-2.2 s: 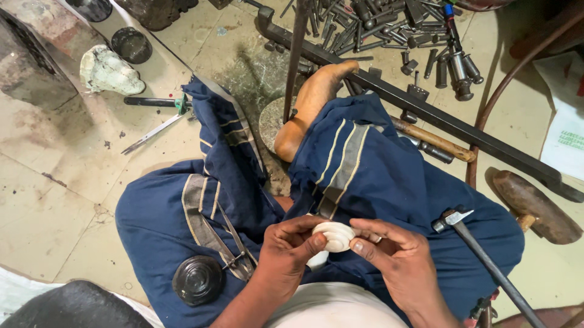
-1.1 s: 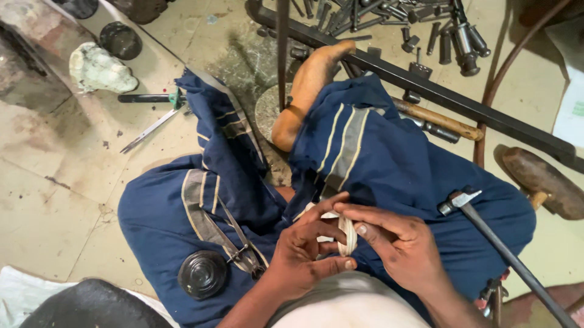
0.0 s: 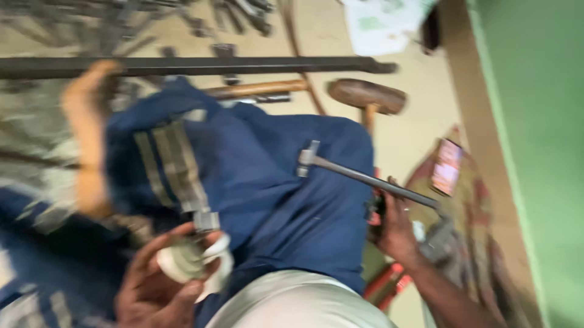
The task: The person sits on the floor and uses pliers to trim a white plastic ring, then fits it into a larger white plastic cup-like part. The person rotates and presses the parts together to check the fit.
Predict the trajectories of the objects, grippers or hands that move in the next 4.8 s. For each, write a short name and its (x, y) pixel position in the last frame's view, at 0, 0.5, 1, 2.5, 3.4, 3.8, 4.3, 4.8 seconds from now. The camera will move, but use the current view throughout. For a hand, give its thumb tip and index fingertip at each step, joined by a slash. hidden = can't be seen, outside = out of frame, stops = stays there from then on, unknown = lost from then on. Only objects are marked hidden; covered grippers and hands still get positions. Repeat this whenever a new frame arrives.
white ridged round lid: (182, 260) (169, 249) (159, 237) (185, 228) (185, 230) (185, 230) (188, 227) (190, 229)
red-handled cutting pliers: (391, 282) (341, 247) (299, 217) (264, 241) stops
left hand: (203, 272)/(182, 227) (117, 250)/(158, 227) (121, 249)/(148, 216) (184, 251)/(180, 213) (186, 251)/(181, 216) (185, 251)/(178, 211) (191, 249)/(178, 212) (191, 251)/(183, 215)
right hand: (370, 216)/(385, 188) (344, 192)/(352, 162) (315, 243)/(292, 220) (280, 289)/(261, 261) (281, 284)/(260, 257) (283, 283)/(260, 252) (283, 291)/(254, 254) (282, 290)/(254, 253)

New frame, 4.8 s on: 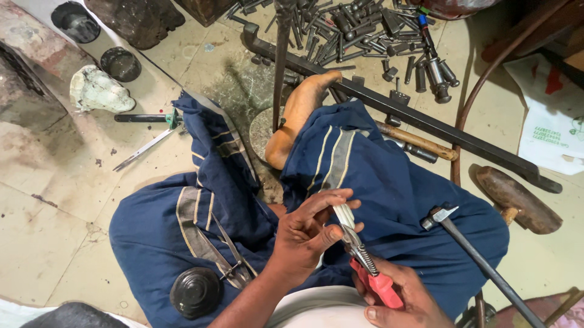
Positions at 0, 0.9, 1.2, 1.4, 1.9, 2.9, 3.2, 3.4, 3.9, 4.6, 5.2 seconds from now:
white ridged round lid: (344, 216) (343, 219) (343, 222) (345, 224) (343, 222) (339, 220) (341, 224) (344, 226) (346, 227) (342, 229) (342, 230)
red-handled cutting pliers: (369, 267) (370, 272) (369, 273) (371, 275) (370, 274) (371, 282) stops
left hand: (338, 231)/(343, 202) (342, 236)/(346, 209) (341, 236)/(345, 213) (343, 237)/(346, 213) (340, 237)/(345, 211) (339, 245)/(342, 216) (340, 246)/(343, 211) (341, 246)/(345, 212) (344, 245)/(348, 219) (342, 247)/(347, 222) (341, 249)/(346, 227)
right hand: (373, 314)/(353, 268) (366, 313)/(351, 274) (368, 318)/(348, 276) (370, 319)/(350, 268) (371, 319)/(349, 267) (374, 294)/(353, 274) (374, 324)/(353, 276) stops

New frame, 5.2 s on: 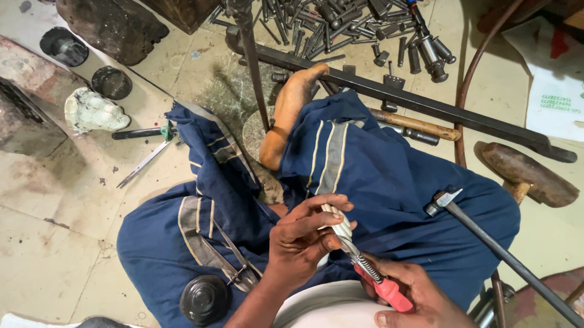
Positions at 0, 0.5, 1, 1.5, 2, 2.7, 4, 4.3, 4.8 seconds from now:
white ridged round lid: (339, 224) (335, 221) (335, 222) (341, 233) (321, 219) (295, 208) (366, 221) (371, 224) (370, 226)
red-handled cutting pliers: (375, 276) (378, 276) (434, 257) (396, 246) (386, 257) (429, 253) (477, 273) stops
left hand: (339, 243)/(343, 220) (337, 245)/(338, 220) (337, 230)/(343, 225) (344, 236)/(342, 223) (323, 214)/(317, 193) (258, 181)/(324, 162) (345, 232)/(352, 200) (365, 250)/(361, 204) (371, 256)/(364, 209)
right hand: (380, 319)/(358, 270) (391, 319)/(371, 268) (429, 302)/(410, 243) (394, 291)/(369, 226) (382, 299)/(374, 238) (431, 259)/(438, 235) (382, 243)/(385, 231) (372, 250)/(379, 248) (372, 252)/(377, 248)

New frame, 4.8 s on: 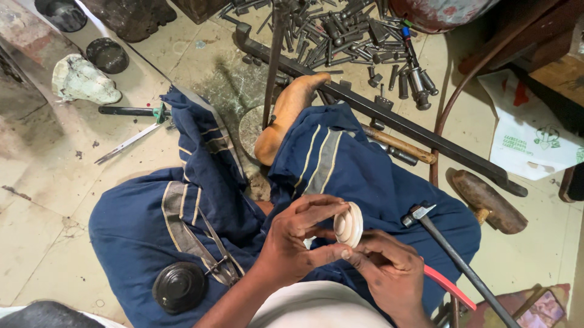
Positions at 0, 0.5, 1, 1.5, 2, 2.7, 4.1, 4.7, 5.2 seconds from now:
white ridged round lid: (349, 225) (350, 230) (354, 238) (349, 217) (347, 221) (376, 223) (327, 250) (330, 260) (327, 264)
white cup-like part: (308, 242) (308, 242) (308, 242) (308, 242) (308, 242) (307, 227) (307, 268) (306, 267) (314, 266)
left hand: (348, 251)/(346, 207) (349, 258)/(347, 205) (352, 265)/(344, 205) (329, 230)/(331, 198) (338, 246)/(333, 200) (316, 250)/(291, 196) (314, 284)/(318, 232) (318, 293)/(322, 236) (316, 291)/(323, 241)
right hand: (347, 251)/(352, 248) (347, 256)/(350, 244) (353, 260)/(356, 252) (369, 237)/(366, 212) (360, 234)/(351, 211) (394, 231)/(375, 201) (334, 274)/(342, 219) (336, 290)/(348, 223) (343, 304)/(350, 226)

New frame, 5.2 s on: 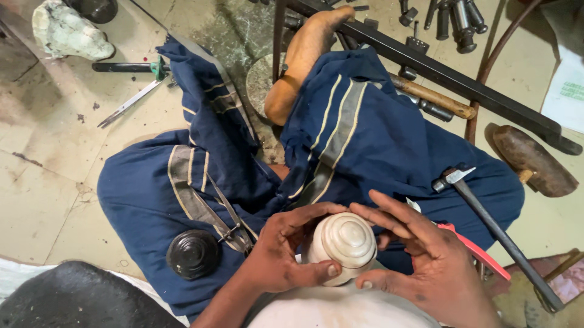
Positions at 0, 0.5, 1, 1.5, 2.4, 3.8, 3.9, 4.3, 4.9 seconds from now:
white ridged round lid: (349, 239) (346, 246) (344, 247) (338, 251) (335, 251) (362, 277) (362, 277) (350, 274) (347, 275)
left hand: (336, 269)/(344, 213) (335, 282)/(343, 211) (338, 283)/(338, 212) (330, 293)/(332, 217) (337, 292)/(331, 218) (348, 305)/(352, 232) (348, 306)/(353, 233) (351, 310)/(348, 233) (351, 310)/(348, 238)
right hand: (366, 281)/(376, 196) (371, 286)/(385, 212) (367, 287)/(385, 212) (359, 290)/(379, 212) (357, 284)/(374, 215) (413, 289)/(403, 245) (413, 289)/(402, 244) (379, 304)/(398, 237) (368, 303)/(400, 233)

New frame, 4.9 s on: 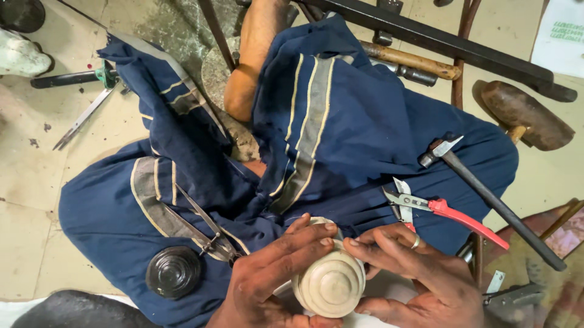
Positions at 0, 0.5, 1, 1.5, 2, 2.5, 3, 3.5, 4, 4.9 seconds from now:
white ridged round lid: (332, 285) (336, 282) (340, 276) (352, 263) (340, 264) (334, 268) (331, 269) (333, 267) (334, 264) (327, 240)
white cup-like part: (321, 272) (322, 272) (318, 272) (310, 274) (318, 269) (318, 271) (320, 267) (319, 269) (319, 268) (318, 253)
left hand: (340, 325)/(329, 241) (339, 326)/(330, 239) (337, 325)/(329, 240) (333, 314)/(323, 237) (338, 314)/(327, 230) (335, 315)/(324, 236) (333, 312)/(325, 231) (335, 312)/(329, 227) (336, 319)/(324, 227) (326, 296)/(317, 207)
right hand: (360, 309)/(385, 231) (359, 300)/(382, 220) (373, 299)/(378, 223) (407, 277)/(396, 210) (372, 285)/(389, 206) (364, 287)/(384, 211) (363, 295)/(380, 216) (365, 288)/(382, 212) (366, 283)/(381, 217) (361, 270)/(367, 197)

